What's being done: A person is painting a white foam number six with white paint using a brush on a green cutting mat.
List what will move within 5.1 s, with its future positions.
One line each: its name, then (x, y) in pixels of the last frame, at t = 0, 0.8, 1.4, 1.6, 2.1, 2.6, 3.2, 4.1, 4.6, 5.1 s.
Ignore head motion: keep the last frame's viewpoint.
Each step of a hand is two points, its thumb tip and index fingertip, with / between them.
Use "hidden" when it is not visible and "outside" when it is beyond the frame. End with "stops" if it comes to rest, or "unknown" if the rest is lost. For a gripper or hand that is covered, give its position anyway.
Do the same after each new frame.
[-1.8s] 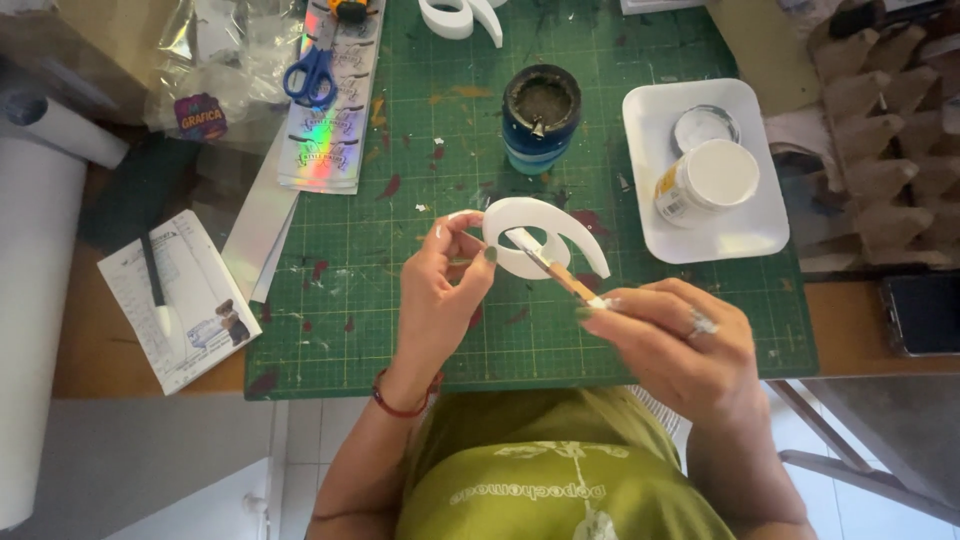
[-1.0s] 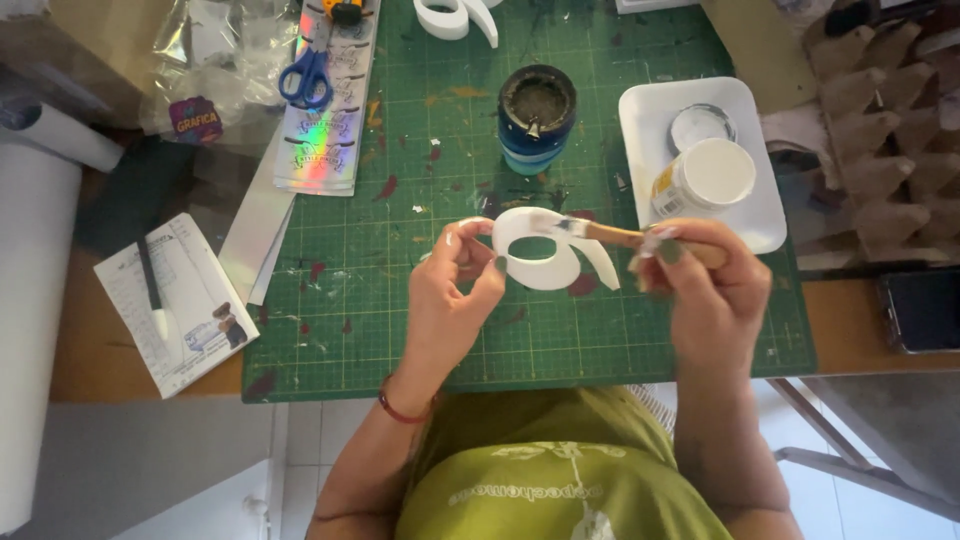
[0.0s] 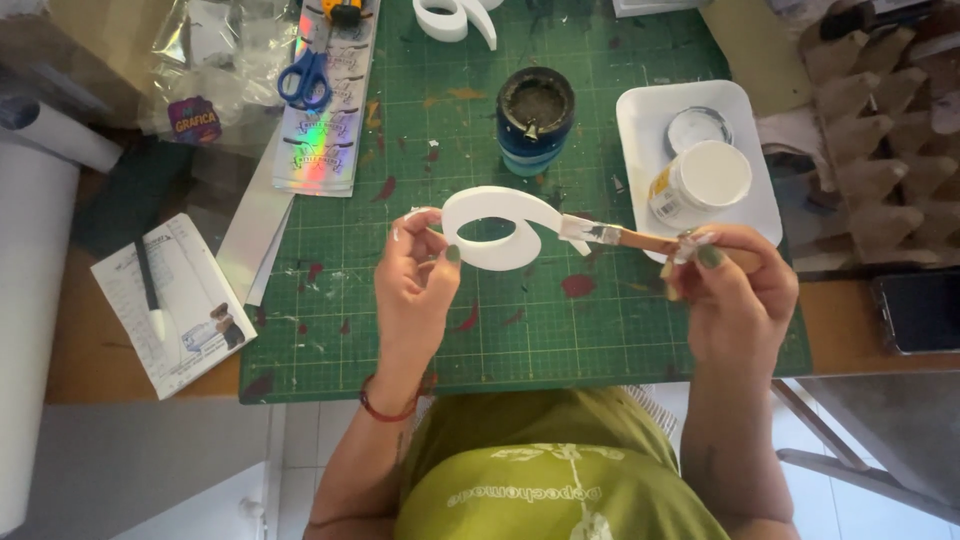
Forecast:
white foam number six: (504, 226) (527, 235) (501, 224) (509, 228) (500, 216) (498, 214) (509, 221) (509, 220) (507, 220) (524, 230)
wooden-handled paintbrush: (657, 245) (623, 245) (671, 285) (639, 277) (615, 283) (626, 270) (618, 261) (587, 288) (622, 269) (617, 273)
left hand: (450, 257)/(443, 223) (479, 264)/(471, 223) (452, 252)/(443, 218) (460, 257)/(451, 221) (450, 253)/(439, 216) (444, 246)/(435, 216) (456, 255)/(445, 222) (457, 258)/(447, 221) (470, 273)/(449, 226) (495, 280)/(478, 246)
right hand: (704, 252)/(698, 244) (647, 255)/(658, 255) (708, 299)/(710, 304) (666, 298)/(669, 301) (637, 309)/(642, 299) (668, 281)/(660, 276) (656, 268)/(652, 269) (610, 288)/(609, 294) (661, 272)/(656, 277) (637, 292)/(631, 284)

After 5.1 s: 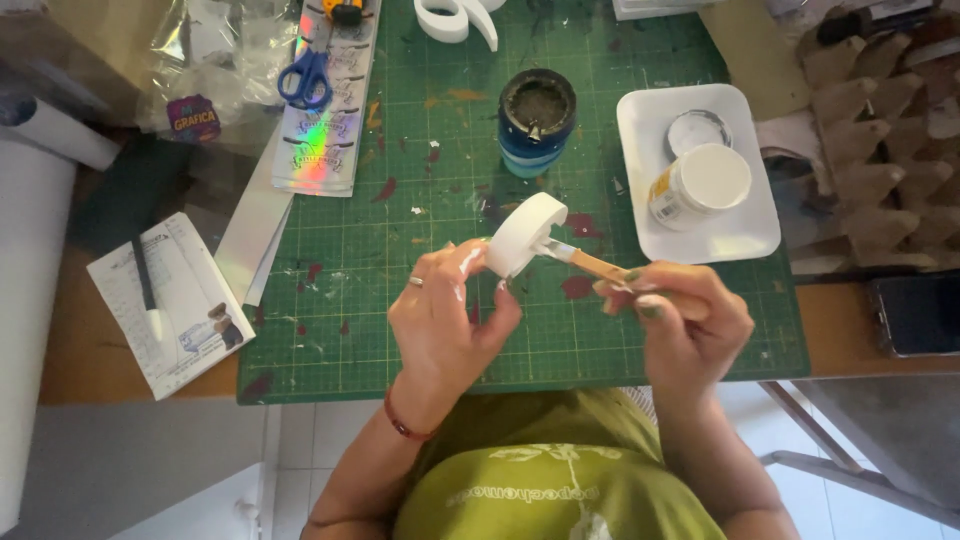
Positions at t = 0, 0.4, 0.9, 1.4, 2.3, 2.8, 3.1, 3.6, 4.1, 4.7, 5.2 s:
white foam number six: (525, 233) (519, 226) (522, 211) (518, 208) (541, 225) (546, 229) (534, 225) stops
wooden-handled paintbrush: (618, 276) (629, 293) (626, 284) (649, 281) (655, 261) (653, 264) (671, 261) (639, 265) (648, 259) (627, 270) (618, 269)
left hand: (495, 282)/(479, 248) (484, 273)/(463, 237) (479, 256)/(458, 225) (477, 254)/(457, 228) (488, 263)/(517, 248) (490, 267)/(524, 252) (482, 262)/(516, 254) (489, 263)/(516, 263) (486, 268)/(518, 264) (490, 268)/(518, 268) (489, 270)/(522, 271)
right hand: (638, 296)/(631, 287) (666, 309)/(653, 310) (675, 292)/(654, 300) (712, 294)/(692, 302) (715, 269)/(705, 272) (721, 272)/(711, 269) (736, 270)/(727, 269) (676, 298)/(675, 299) (668, 275)/(666, 280) (669, 284)/(660, 278) (656, 277)/(647, 274)

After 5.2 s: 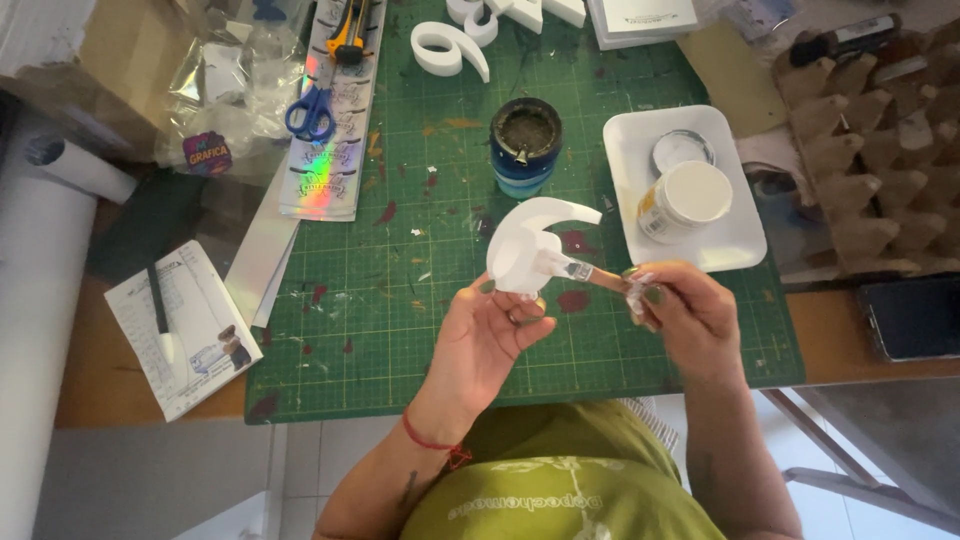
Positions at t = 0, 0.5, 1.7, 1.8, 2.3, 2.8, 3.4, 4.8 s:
wooden-handled paintbrush: (612, 280) (704, 298) (662, 296) (672, 304) (659, 300) (669, 318) (680, 313) (802, 280)
left hand: (487, 284)/(519, 284) (484, 281)/(516, 253) (484, 283)/(517, 258) (491, 284)/(520, 257) (490, 288)/(521, 256) (496, 286)/(522, 256) (495, 292)/(525, 260) (490, 292)/(517, 266)
right hand: (648, 288)/(640, 285) (755, 345)/(749, 326) (706, 317)/(704, 309) (719, 327)/(720, 325) (703, 322)/(700, 318) (715, 353)/(709, 348) (712, 337)/(719, 336) (861, 291)/(834, 296)

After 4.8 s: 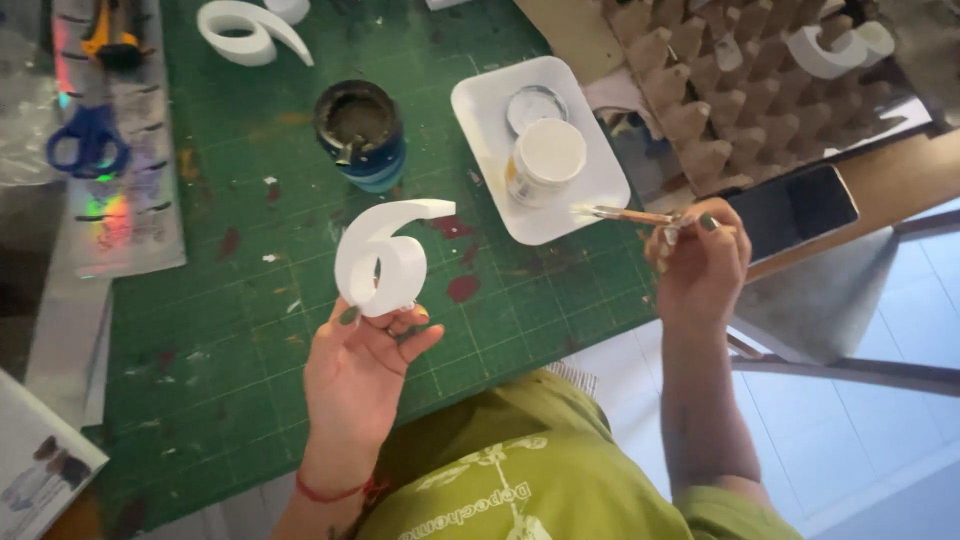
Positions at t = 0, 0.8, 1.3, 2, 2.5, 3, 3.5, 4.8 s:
white foam number six: (384, 255) (409, 262) stops
wooden-handled paintbrush: (654, 219) (711, 191) (718, 149) (707, 151) (705, 160) (723, 144) (722, 153) (708, 157)
left hand: (351, 316)/(380, 275) (375, 313)/(400, 265) stops
right hand: (702, 219)/(683, 228) (724, 219)/(710, 211) (720, 165)/(721, 149) (691, 167)/(701, 154) (691, 184)/(702, 167) (712, 162)/(721, 146) (713, 175)/(720, 157) (693, 181)/(703, 165)

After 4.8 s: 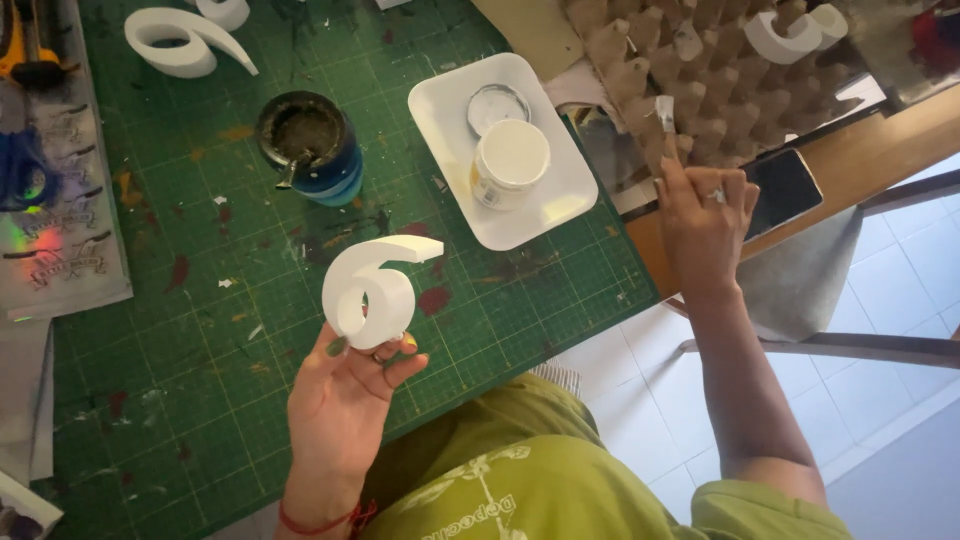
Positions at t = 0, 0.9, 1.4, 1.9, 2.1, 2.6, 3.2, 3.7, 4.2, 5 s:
white foam number six: (372, 288) (374, 290) (376, 290) (373, 289) (383, 288) (381, 286) (377, 294) (360, 291) (290, 290) (220, 289)
wooden-handled paintbrush: (672, 152) (716, 148) (683, 133) (677, 133) (678, 136) (679, 152) (647, 200) (606, 203) (538, 124) (479, 164)
left hand: (340, 346)/(358, 290) (339, 347)/(361, 292) (336, 347)/(362, 295) (341, 346)/(362, 293) (344, 346)/(369, 292) (341, 344)/(367, 290) (340, 351)/(354, 292) (327, 350)/(326, 305) (274, 360)/(266, 309) (215, 367)/(214, 317)
right hand: (659, 176)/(668, 160) (753, 168)/(736, 154) (686, 160)/(687, 133) (680, 162)/(674, 138) (682, 163)/(678, 142) (682, 181)/(677, 163) (695, 212)/(685, 200) (659, 223)/(662, 218) (563, 132)/(553, 118) (289, 207)/(315, 42)

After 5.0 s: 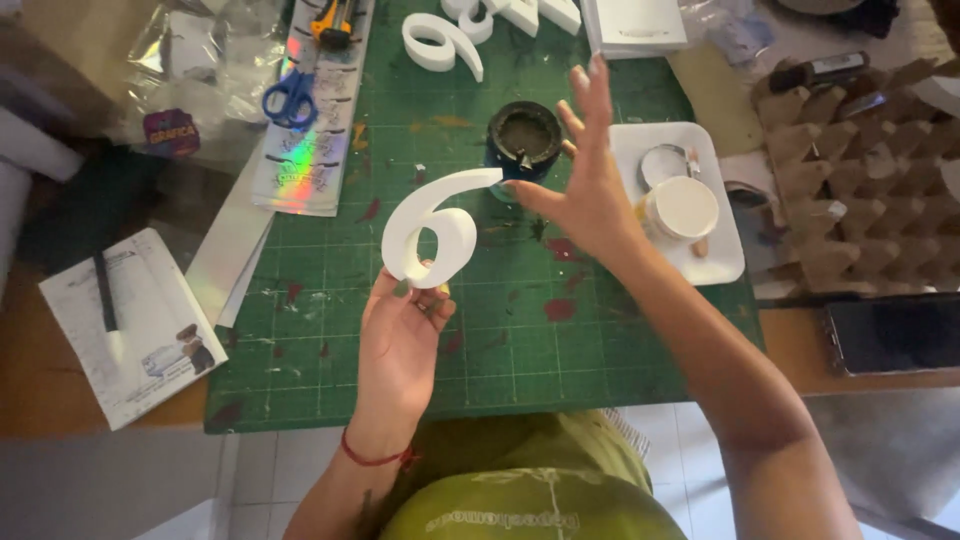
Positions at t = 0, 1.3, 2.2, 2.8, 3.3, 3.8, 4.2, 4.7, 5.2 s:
white foam number six: (432, 228) (391, 220) (396, 220) (402, 222) (400, 218) (402, 214) (430, 177) (518, 113) (563, 118)
blue mate cup with metal straw: (523, 150) (571, 419) (576, 433) (576, 438) (581, 426) (552, 270) (546, 264) (564, 325) (565, 325)
left hand: (412, 285)/(411, 249) (372, 286)/(372, 248) (379, 284)/(381, 246) (385, 285)/(388, 246) (382, 280)/(386, 241) (386, 281)/(387, 236) (411, 242)/(409, 211) (498, 188)/(491, 167) (532, 176)/(530, 164)
right hand: (505, 185)/(601, 67) (535, 482)/(626, 367) (534, 518)/(629, 385) (616, 389)/(573, 393) (550, 495)/(637, 366) (523, 312)/(593, 221) (522, 301)/(574, 210) (545, 375)/(620, 275) (758, 252)/(772, 226)

